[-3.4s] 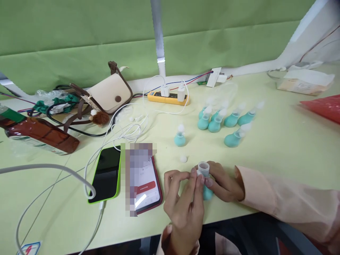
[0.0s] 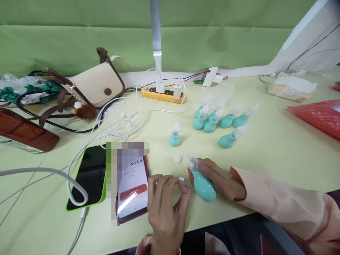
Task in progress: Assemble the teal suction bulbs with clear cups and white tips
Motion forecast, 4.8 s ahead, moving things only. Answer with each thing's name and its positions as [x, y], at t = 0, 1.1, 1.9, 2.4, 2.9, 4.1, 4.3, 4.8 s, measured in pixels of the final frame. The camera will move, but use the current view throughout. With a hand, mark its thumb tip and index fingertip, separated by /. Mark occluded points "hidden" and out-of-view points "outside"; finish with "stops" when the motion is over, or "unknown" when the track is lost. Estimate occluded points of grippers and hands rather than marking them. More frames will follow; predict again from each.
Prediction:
teal suction bulb: [205, 188] [203, 194] [200, 194] [199, 199] [199, 205] [196, 174] [198, 172] [189, 172]
clear plastic cup: [193, 164] [188, 175] [186, 205] [182, 205] [178, 205] [175, 192] [173, 183] [170, 172]
left hand: [177, 180]/[185, 186] [173, 175]/[178, 173] [190, 189]/[191, 213] [185, 189]/[186, 214] [186, 190]/[182, 217] [171, 183]/[177, 199] [178, 180]/[172, 179] [171, 176]/[170, 163]
right hand: [196, 165]/[198, 185] [193, 185]/[197, 188] [192, 209]/[193, 197] [191, 213]/[186, 205] [193, 221]/[184, 208] [193, 187]/[186, 178] [197, 182]/[189, 170] [188, 174]/[184, 167]

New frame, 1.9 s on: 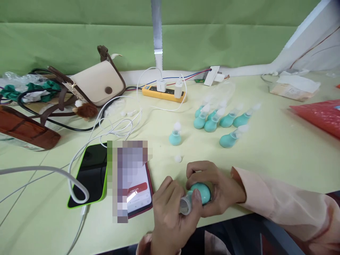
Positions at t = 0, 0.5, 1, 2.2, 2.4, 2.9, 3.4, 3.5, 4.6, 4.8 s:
teal suction bulb: [201, 193] [200, 198] [199, 204] [196, 173] [199, 171] [190, 171] [190, 169] stops
clear plastic cup: [186, 204] [182, 203] [178, 204] [175, 191] [173, 182] [170, 171] [172, 169] [172, 169] [163, 168] [163, 168]
teal suction bulb: [175, 138] [175, 138] [175, 138] [175, 138] [175, 138] [175, 138] [175, 138] [175, 138] [196, 137] [213, 144]
clear plastic cup: [176, 132] [176, 132] [176, 132] [176, 132] [176, 132] [176, 132] [176, 132] [176, 132] [205, 121] [221, 133]
white nozzle tip: [177, 126] [177, 126] [177, 126] [177, 126] [177, 126] [177, 126] [177, 126] [177, 126] [210, 110] [225, 124]
left hand: [190, 188]/[191, 211] [186, 188]/[186, 213] [186, 189]/[182, 215] [171, 181]/[177, 198] [179, 178]/[173, 178] [171, 175]/[171, 162] [169, 175]/[170, 166] [170, 174]/[170, 166] [177, 176]/[178, 172] [177, 178]/[179, 173]
right hand: [192, 208]/[194, 196] [191, 211]/[186, 204] [193, 219]/[184, 206] [194, 186]/[186, 177] [197, 181]/[189, 169] [188, 173]/[185, 166] [189, 171]/[186, 164] [189, 171]/[185, 164] [199, 138]/[198, 124] [215, 145]/[216, 140]

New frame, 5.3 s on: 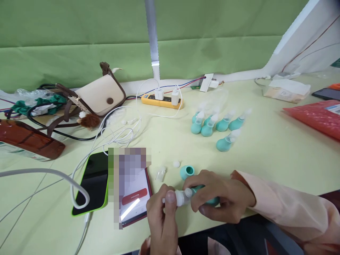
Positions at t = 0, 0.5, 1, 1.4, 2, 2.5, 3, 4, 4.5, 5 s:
teal suction bulb: [206, 196] [203, 193] [209, 184] [205, 184] [209, 205] [212, 213] [217, 189] [188, 150] stops
clear plastic cup: [187, 195] [185, 196] [191, 182] [184, 185] [185, 213] [186, 219] [178, 227] [175, 198] [187, 190] [189, 185]
white nozzle tip: [177, 198] [173, 197] [173, 175] [169, 176] stops
small white valve cap: [188, 192] [186, 192] [195, 179] [189, 184] [188, 209] hidden hidden [174, 203] [184, 194] [187, 188]
left hand: [169, 190]/[175, 210] [162, 183]/[167, 209] [172, 180]/[172, 180] [168, 183]/[169, 169] [198, 204]/[191, 220] [200, 212]/[188, 234] [183, 222]/[178, 239] [186, 198]/[180, 200] [190, 196]/[186, 170] [180, 194]/[183, 183]
right hand: [201, 210]/[193, 218] [192, 209]/[182, 194] [199, 193]/[191, 180] [193, 193]/[189, 180] [201, 224]/[201, 208] [208, 244]/[210, 217] [221, 213]/[207, 185] [193, 159]/[196, 144] [196, 200]/[187, 187] [195, 193]/[205, 195]

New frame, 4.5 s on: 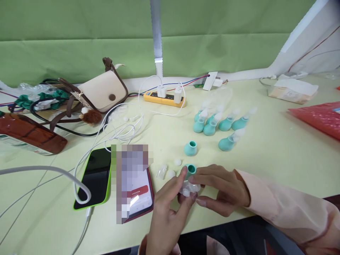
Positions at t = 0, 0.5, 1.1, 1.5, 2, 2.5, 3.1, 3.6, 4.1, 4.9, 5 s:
clear plastic cup: [190, 188] [191, 183] [191, 178] [191, 180] [190, 177] [190, 177] [189, 178] [192, 178] [189, 175] stops
small white valve cap: [186, 192] [189, 186] [187, 183] [187, 184] [186, 180] [185, 180] [184, 181] [187, 182] [183, 180] stops
left hand: [191, 194]/[188, 168] [182, 192]/[186, 181] [183, 193]/[191, 189] [180, 193]/[187, 186] [179, 192]/[188, 187] [178, 189]/[187, 186] [181, 186]/[186, 188] [181, 187]/[187, 190] [180, 188]/[189, 186] [179, 185]/[187, 186] [180, 185]/[187, 188]
right hand: [199, 198]/[189, 185] [197, 191]/[207, 193] [198, 187]/[202, 190] [198, 188]/[201, 190] [197, 185]/[201, 190] [196, 183]/[200, 189] [197, 184]/[201, 191] [197, 186]/[208, 193] [194, 184]/[209, 193] [195, 186]/[203, 193] [195, 187]/[203, 194]

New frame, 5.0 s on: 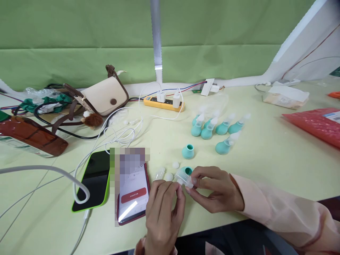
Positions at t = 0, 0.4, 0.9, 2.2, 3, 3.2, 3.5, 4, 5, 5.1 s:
clear plastic cup: [184, 178] [184, 179] [185, 180] [184, 178] [186, 180] [192, 178] [194, 166] [194, 155] [170, 148] [169, 149]
small white valve cap: [180, 181] [180, 182] [180, 182] [180, 181] [174, 190] [166, 182] hidden hidden hidden hidden
left hand: [177, 187]/[183, 189] [177, 186]/[184, 190] [178, 189]/[184, 192] [177, 188]/[181, 188] [174, 193]/[178, 193] [168, 186]/[172, 191] [174, 181]/[178, 181] [171, 181]/[175, 179] [175, 186]/[173, 181] [175, 185]/[172, 179]
right hand: [191, 188]/[199, 195] [190, 188]/[200, 194] [191, 188]/[198, 191] [190, 187]/[197, 186] [191, 192]/[202, 192] [198, 187]/[206, 185] [199, 176]/[204, 168] [198, 162]/[196, 154] [168, 151]/[167, 146] [169, 148]/[169, 146]

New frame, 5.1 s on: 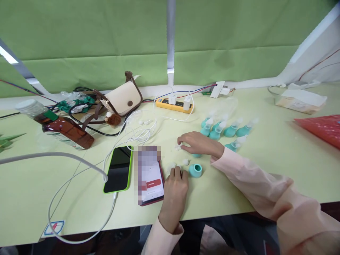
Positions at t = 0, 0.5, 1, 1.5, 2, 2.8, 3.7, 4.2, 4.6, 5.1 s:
white nozzle tip: [180, 169] [178, 158] [178, 157] hidden hidden [188, 148] stops
teal bulb with clear cup and white tip: [234, 145] [234, 145] [234, 145] [234, 145] [234, 145] [234, 145] [230, 146] [234, 165] [198, 195] [202, 216]
phone in red case: [150, 177] [150, 177] [150, 177] [150, 177] [150, 177] [150, 177] [145, 159] [143, 152] stops
left hand: [185, 178]/[183, 173] [183, 170]/[180, 164] [182, 177]/[180, 170] [179, 163]/[178, 156] [190, 165]/[192, 158] [175, 159]/[175, 146] [152, 174]/[138, 158] [168, 179]/[168, 158] [201, 210]/[177, 198] [196, 234]/[179, 215]
right hand: [181, 146]/[180, 145] [199, 150]/[195, 146] [200, 154]/[195, 147] [202, 153]/[199, 144] [236, 135]/[237, 136] [245, 127]/[245, 132] [233, 147]/[239, 136] [230, 168]/[224, 163] [193, 212]/[197, 206] [206, 232]/[202, 224]

